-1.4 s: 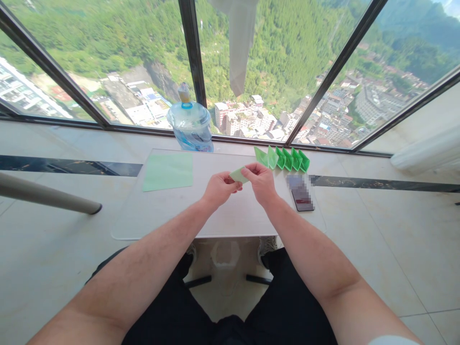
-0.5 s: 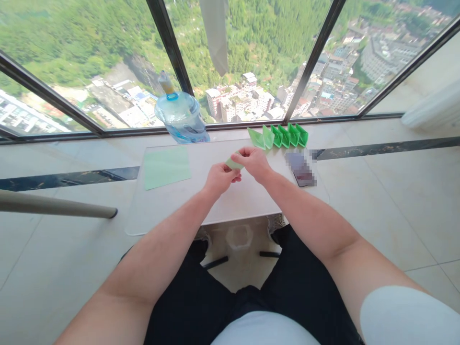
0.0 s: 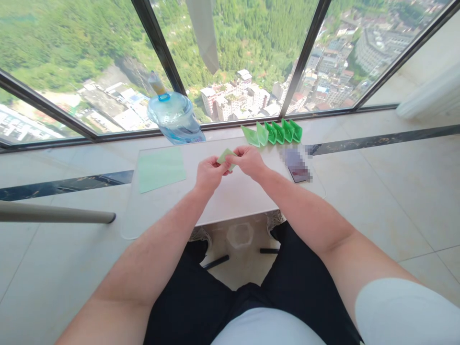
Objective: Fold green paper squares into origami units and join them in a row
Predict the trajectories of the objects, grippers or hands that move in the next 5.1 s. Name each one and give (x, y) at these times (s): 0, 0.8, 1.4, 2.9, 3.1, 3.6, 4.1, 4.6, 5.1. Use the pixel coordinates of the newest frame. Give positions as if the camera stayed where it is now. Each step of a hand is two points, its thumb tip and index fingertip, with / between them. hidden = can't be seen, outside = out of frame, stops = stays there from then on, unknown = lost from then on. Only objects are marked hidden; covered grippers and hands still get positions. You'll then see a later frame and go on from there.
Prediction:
light green origami boat: (226, 157) (225, 158) (219, 160) (225, 163) (226, 168) (225, 169) (217, 157) (217, 157) (225, 163)
left hand: (234, 160)/(227, 164) (224, 156)/(221, 161) (225, 160)/(225, 158) (222, 160)/(222, 161) (222, 161)/(222, 164) (221, 159)/(219, 162) (204, 149)/(201, 152) (208, 149)/(205, 152) (221, 158)/(223, 160)
right hand: (226, 158)/(235, 161) (230, 152)/(229, 155) (224, 161)/(225, 161) (230, 163)/(235, 165) (226, 162)/(230, 165) (227, 158)/(230, 161) (229, 151)/(232, 154) (226, 166)/(220, 149) (228, 164)/(227, 162)

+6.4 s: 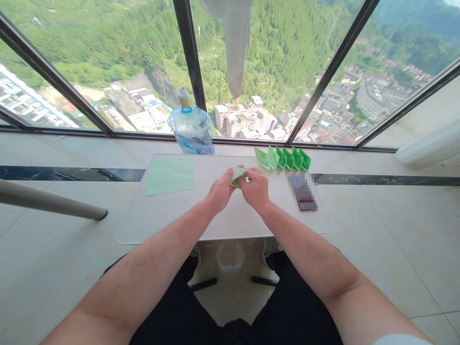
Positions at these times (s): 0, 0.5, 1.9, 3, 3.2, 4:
left hand: (234, 167)/(244, 168) (235, 169)/(244, 173) (236, 170)/(236, 165) (231, 167)/(240, 171) (242, 176)/(245, 175) (231, 175)/(231, 168)
right hand: (238, 177)/(240, 183) (239, 176)/(240, 183) (233, 181)/(234, 184) (239, 174)/(242, 183) (241, 172)/(242, 182) (249, 175)/(240, 165)

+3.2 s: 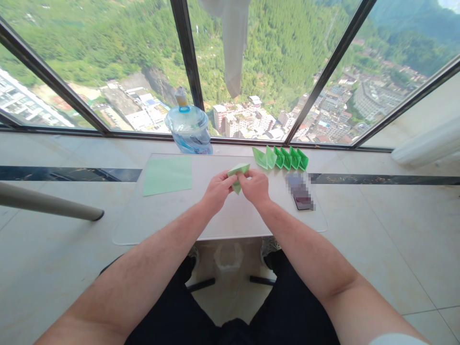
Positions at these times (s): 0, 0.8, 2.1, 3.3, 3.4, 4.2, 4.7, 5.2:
left hand: (240, 176)/(243, 174) (229, 174)/(229, 168) (234, 177)/(230, 169) (228, 172)/(227, 170) (228, 172)/(227, 171) (230, 177)/(227, 179) (233, 177)/(231, 179) (233, 174)/(232, 179)
right hand: (239, 172)/(241, 182) (247, 174)/(238, 165) (237, 176)/(244, 174) (242, 173)/(241, 170) (242, 173)/(241, 170) (243, 174)/(243, 176) (234, 176)/(234, 177) (234, 174)/(234, 178)

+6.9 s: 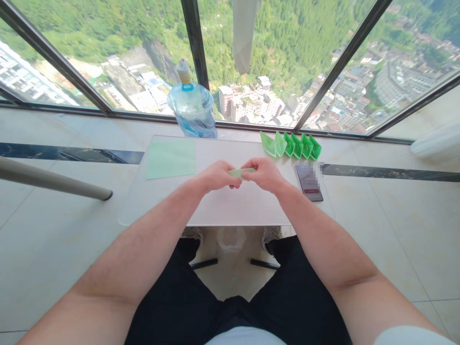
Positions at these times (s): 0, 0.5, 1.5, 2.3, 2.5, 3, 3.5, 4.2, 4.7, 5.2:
light green origami boat: (241, 172) (241, 172) (236, 163) (233, 159) (233, 159) (244, 156) (251, 154) (248, 152) (262, 144) (260, 142)
left hand: (240, 183)/(239, 185) (239, 182)/(236, 184) (234, 158)/(232, 153) (241, 161)/(236, 152) (241, 161)/(237, 154) (244, 163)/(234, 157) (254, 173)/(257, 166) (250, 167)/(250, 167) (266, 156)/(265, 160) (264, 155)/(262, 152)
right hand: (244, 175)/(242, 172) (243, 178)/(241, 175) (246, 167)/(246, 165) (247, 168)/(245, 161) (243, 170)/(241, 168) (250, 165)/(250, 171) (259, 160)/(252, 164) (273, 156)/(271, 158) (275, 152)/(275, 156) (273, 154)/(274, 156)

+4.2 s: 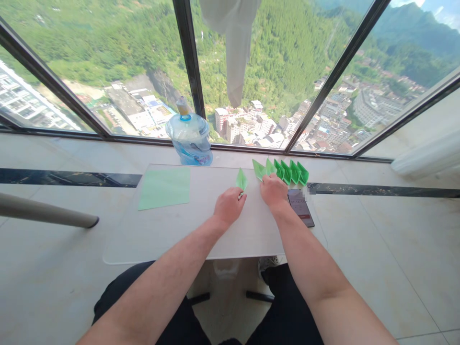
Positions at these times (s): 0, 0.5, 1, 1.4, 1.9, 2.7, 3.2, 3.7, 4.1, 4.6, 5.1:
light green origami boat: (241, 180) (255, 172) stops
left hand: (244, 195)/(244, 194) (259, 183)/(258, 187) (257, 182)/(255, 179) (256, 183)/(256, 183) (257, 183)/(255, 180) (174, 194)/(179, 194) (158, 195)/(156, 187) (166, 200)/(158, 188) (171, 202)/(161, 189) (171, 202)/(157, 184) (141, 184)/(127, 170)
right hand: (265, 182)/(264, 185) (267, 179)/(268, 183) (266, 181)/(267, 182) (263, 183)/(265, 182) (263, 182)/(265, 180) (201, 203)/(207, 207) (182, 209)/(181, 200) (179, 208)/(178, 201) (174, 200)/(177, 185) (174, 201)/(172, 191) (176, 200)/(169, 189)

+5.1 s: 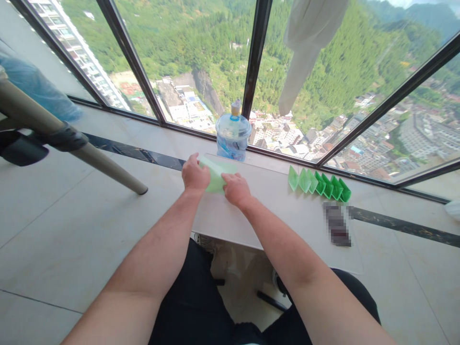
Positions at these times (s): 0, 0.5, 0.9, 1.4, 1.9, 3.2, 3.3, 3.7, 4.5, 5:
light green paper sheet: (215, 177) (256, 183) (279, 197) (279, 189) (277, 184) (309, 196) (309, 196) (302, 191) (284, 196) (285, 197)
left hand: (205, 167)/(197, 153) (248, 175)/(242, 172) (271, 193)/(263, 189) (269, 188)/(263, 185) (268, 189)/(262, 186) (303, 204)/(295, 205) (303, 203)/(295, 204) (295, 195)/(288, 195) (274, 187)/(267, 189) (276, 187)/(268, 180)
right hand: (226, 187)/(221, 176) (271, 188)/(271, 189) (296, 201)/(302, 207) (293, 196)/(297, 202) (296, 203)/(296, 180) (317, 200)/(318, 206) (317, 198)/(321, 209) (317, 195)/(324, 208) (300, 196)/(300, 201) (299, 197)/(301, 204)

